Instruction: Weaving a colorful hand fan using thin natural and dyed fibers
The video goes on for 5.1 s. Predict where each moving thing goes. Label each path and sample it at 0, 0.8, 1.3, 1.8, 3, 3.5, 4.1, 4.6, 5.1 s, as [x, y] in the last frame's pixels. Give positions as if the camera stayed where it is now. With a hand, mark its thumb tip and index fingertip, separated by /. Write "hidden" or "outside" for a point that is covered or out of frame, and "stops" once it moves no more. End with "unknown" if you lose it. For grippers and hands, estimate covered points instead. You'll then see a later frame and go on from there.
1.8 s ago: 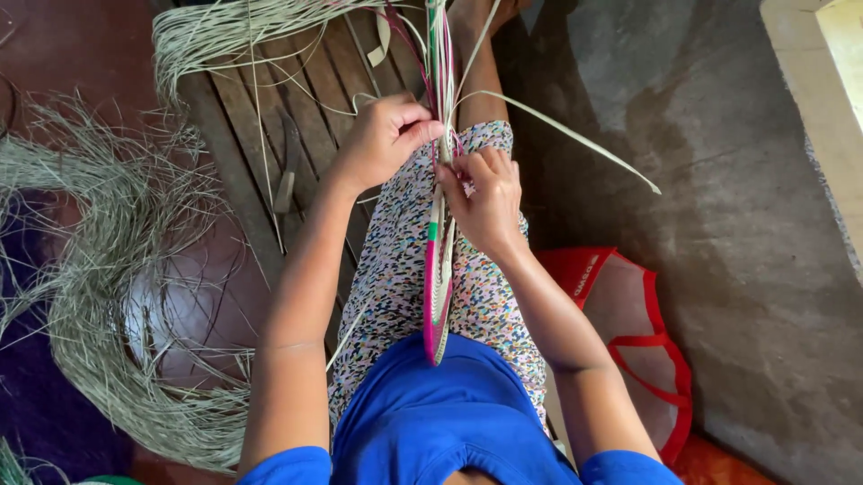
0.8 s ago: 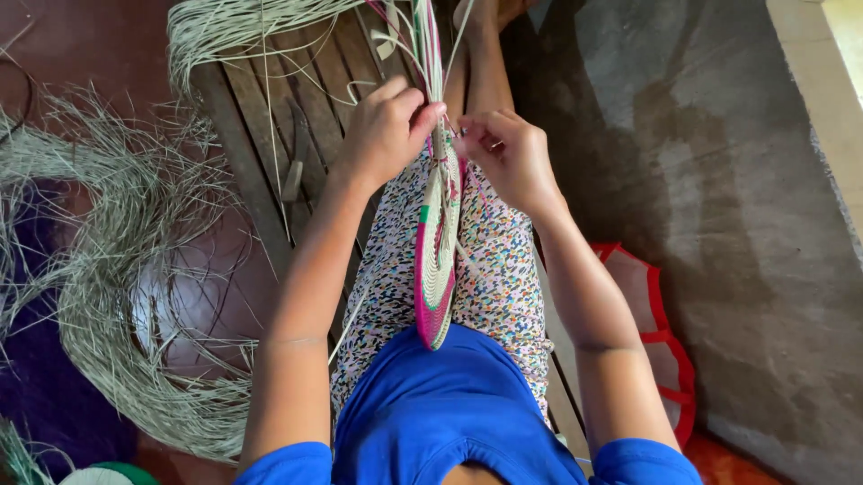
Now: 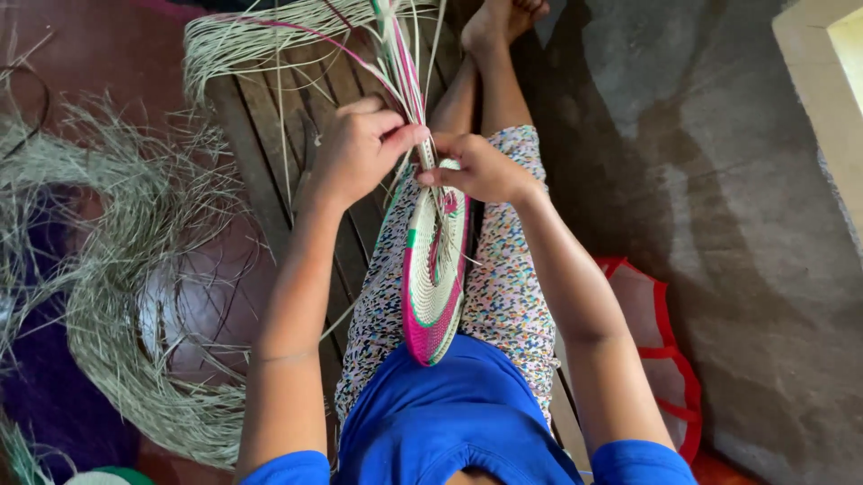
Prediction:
woven pink and cream hand fan: [434, 242] [478, 254] [479, 251] [490, 256] [473, 231] [464, 241] [461, 241] [459, 239] [448, 238]
left hand: [425, 132]/[394, 145] [504, 155]/[490, 166] [501, 145]/[480, 161] [513, 161]/[476, 189] [490, 135]/[466, 146] [473, 142]/[464, 144] [466, 141]/[455, 149] [468, 141]/[440, 152] [438, 129]/[424, 142]
right hand: [425, 184]/[421, 168] [501, 120]/[523, 113] [485, 197]/[505, 192] [515, 212]/[513, 131] [489, 142]/[527, 102] [458, 228]/[450, 221] [547, 109]/[534, 149] [475, 173]/[483, 160] [487, 119]/[482, 116]

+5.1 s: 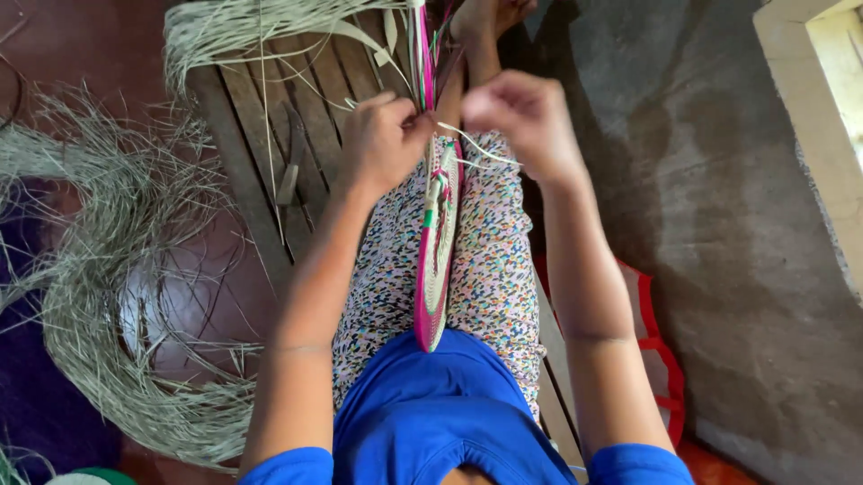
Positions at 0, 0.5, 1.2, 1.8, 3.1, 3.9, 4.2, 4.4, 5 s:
woven pink and cream hand fan: [437, 229] [427, 221] [458, 224] [465, 236] [490, 223] [471, 221] [470, 220] stops
left hand: [425, 119]/[411, 133] [404, 100]/[394, 102] [461, 99]/[451, 130] [482, 136]/[465, 131] [11, 155]/[0, 103] [483, 105]/[475, 110] [481, 108]/[479, 108] [476, 106]/[479, 107] [478, 101]/[466, 109]
right hand: [474, 108]/[469, 105] [413, 141]/[434, 138] [474, 97]/[483, 103] [543, 91]/[536, 96] [499, 107]/[517, 81] [474, 128]/[490, 100] [507, 61]/[517, 31] [492, 40]/[501, 26] [489, 129]/[497, 105]

